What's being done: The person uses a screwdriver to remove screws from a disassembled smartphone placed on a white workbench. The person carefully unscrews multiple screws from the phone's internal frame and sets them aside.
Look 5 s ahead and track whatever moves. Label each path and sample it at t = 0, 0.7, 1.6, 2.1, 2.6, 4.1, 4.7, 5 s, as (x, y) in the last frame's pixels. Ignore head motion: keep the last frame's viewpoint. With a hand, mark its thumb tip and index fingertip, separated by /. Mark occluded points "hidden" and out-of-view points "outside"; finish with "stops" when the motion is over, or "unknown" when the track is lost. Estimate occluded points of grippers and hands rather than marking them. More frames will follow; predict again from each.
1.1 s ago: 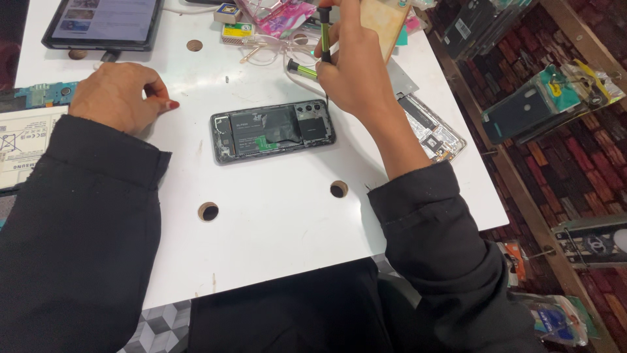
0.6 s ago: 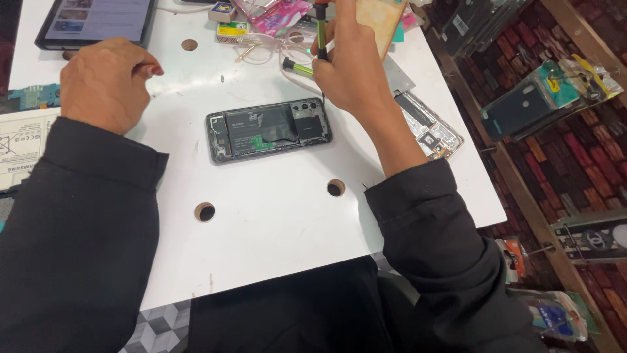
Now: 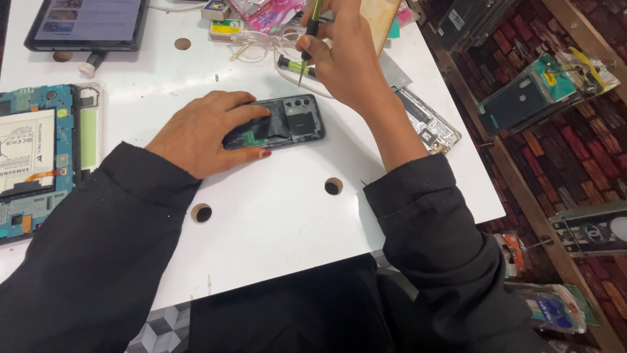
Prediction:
black and green precision screwdriver: (311, 35) (272, 40) (265, 41) (260, 50) stops
black smartphone with back removed: (265, 126) (244, 106) (246, 108) (243, 108) (237, 105) stops
left hand: (264, 157)/(264, 113) (236, 138)/(231, 98) (239, 138)/(237, 96) (242, 135)/(254, 103) (246, 136)/(257, 102) (250, 135)/(260, 104) stops
right hand: (307, 36)/(320, 2) (258, 55)/outside (257, 59)/outside (268, 61)/(262, 10) (270, 58)/(266, 1) (271, 59)/(267, 2) (267, 57)/(267, 3) (256, 62)/(268, 7)

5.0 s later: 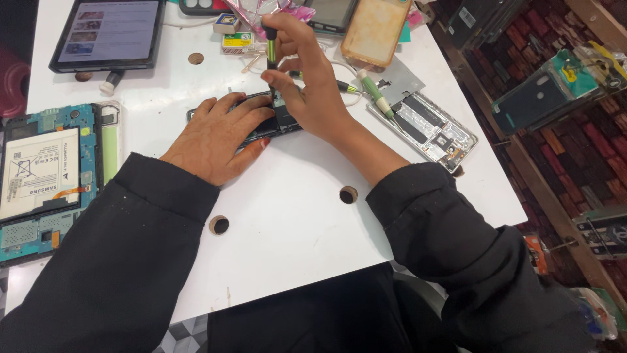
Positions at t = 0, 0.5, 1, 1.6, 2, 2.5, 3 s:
left hand: (263, 145)/(269, 114) (262, 146)/(270, 114) (262, 144)/(263, 105) (265, 135)/(263, 106) (263, 134)/(262, 108) (259, 120)/(257, 109) (243, 113)/(248, 111)
right hand: (265, 75)/(275, 24) (264, 80)/(268, 19) (280, 76)/(273, 24) (280, 74)/(275, 24) (282, 75)/(277, 25) (275, 81)/(271, 28) (277, 79)/(273, 21)

